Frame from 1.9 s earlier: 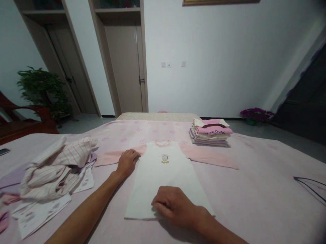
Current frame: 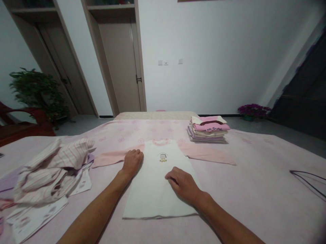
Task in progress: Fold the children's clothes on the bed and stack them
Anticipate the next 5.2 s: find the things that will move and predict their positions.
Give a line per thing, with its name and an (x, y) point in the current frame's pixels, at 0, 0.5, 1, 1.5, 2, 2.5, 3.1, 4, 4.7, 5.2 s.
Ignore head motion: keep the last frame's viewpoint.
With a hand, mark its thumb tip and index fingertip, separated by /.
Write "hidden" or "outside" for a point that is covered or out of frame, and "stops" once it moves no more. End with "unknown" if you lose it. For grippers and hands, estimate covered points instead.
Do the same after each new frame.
left hand: (142, 156)/(142, 160) (141, 155)/(141, 156) (141, 155)/(141, 157) (141, 156)/(142, 157) (140, 154)/(140, 156) (108, 151)/(105, 152) (103, 151)/(102, 150) (131, 146)/(130, 147) (119, 149)/(119, 146) (141, 145)/(143, 144)
right hand: (171, 179)/(167, 180) (171, 179)/(167, 180) (171, 180)/(167, 180) (171, 179)/(167, 180) (171, 179)/(167, 180) (172, 179)/(167, 179) (174, 139)/(175, 137) (131, 174)/(131, 166) (130, 176)/(129, 166) (131, 176)/(131, 171)

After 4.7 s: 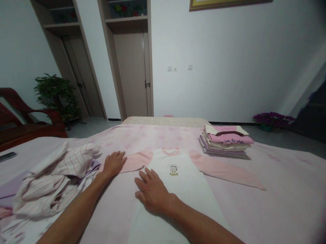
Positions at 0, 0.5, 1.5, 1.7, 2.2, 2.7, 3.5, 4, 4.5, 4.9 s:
left hand: (125, 157)/(125, 153) (149, 155)/(151, 154) (160, 161)/(156, 153) (160, 161)/(155, 153) (193, 162)/(192, 157) (203, 168)/(196, 157) (203, 170)/(200, 160) (132, 152)/(133, 149) (108, 159)/(104, 160) (102, 164)/(102, 159)
right hand: (136, 194)/(135, 180) (137, 193)/(137, 187) (182, 157)/(183, 152) (190, 154)/(188, 151) (248, 171)/(251, 174) (252, 172)/(255, 172) (221, 172)/(222, 163) (227, 172)/(229, 164) (190, 164)/(188, 154) (154, 164)/(155, 155)

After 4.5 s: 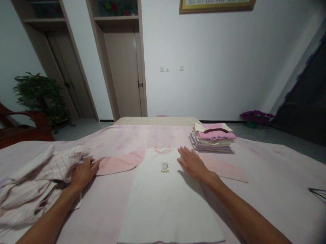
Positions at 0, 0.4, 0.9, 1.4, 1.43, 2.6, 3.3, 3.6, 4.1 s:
left hand: (99, 160)/(95, 161) (92, 166)/(92, 160) (135, 161)/(139, 157) (146, 161)/(147, 156) (149, 163)/(149, 157) outside/(160, 237) (142, 235)/outside (150, 204)/(150, 209) (166, 211)/(170, 190)
right hand: (180, 160)/(178, 151) (145, 163)/(147, 154) (135, 179)/(136, 166) (147, 188)/(141, 183) (152, 182)/(147, 176) (188, 206)/(186, 186) (192, 204)/(189, 187) (186, 189)/(183, 181) (154, 158)/(158, 151)

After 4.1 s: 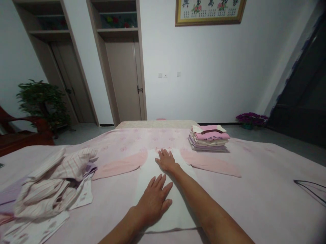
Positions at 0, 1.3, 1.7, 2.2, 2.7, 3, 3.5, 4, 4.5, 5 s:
left hand: (169, 202)/(173, 184) (168, 199)/(171, 193) (158, 185)/(161, 189) (130, 169)/(129, 166) (121, 166)/(123, 165) (144, 166)/(145, 165) (145, 165)/(145, 168) (143, 164)/(143, 166) (145, 166)/(145, 168) (145, 165)/(144, 167)
right hand: (157, 158)/(160, 151) (158, 164)/(159, 156) (157, 174)/(156, 164) (154, 182)/(154, 170) (153, 181)/(154, 170) (154, 182)/(151, 173) stops

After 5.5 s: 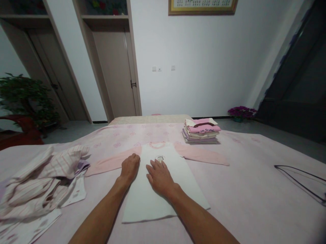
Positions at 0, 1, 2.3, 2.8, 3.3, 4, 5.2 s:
left hand: (139, 159)/(139, 161) (139, 159)/(138, 155) (107, 157)/(104, 157) (148, 179)/(149, 174) (126, 201)/(125, 203) (158, 180)/(157, 188) unknown
right hand: (148, 175)/(146, 167) (150, 172)/(153, 161) (166, 164)/(166, 157) (151, 171)/(151, 161) unknown

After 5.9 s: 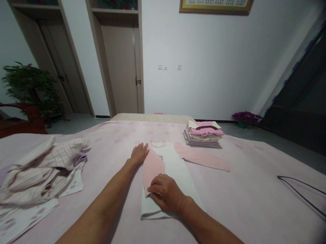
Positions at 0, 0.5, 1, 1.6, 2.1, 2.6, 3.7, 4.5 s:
left hand: (148, 151)/(147, 145) (148, 153)/(147, 146) (157, 165)/(158, 158) (165, 182)/(165, 169) (172, 211)/(175, 190) (167, 171)/(168, 165) (142, 136)/(140, 136) (166, 171)/(173, 167)
right hand: (150, 195)/(148, 194) (149, 207)/(142, 192) outside/(143, 205) outside/(163, 234) (221, 162)/(222, 157) unknown

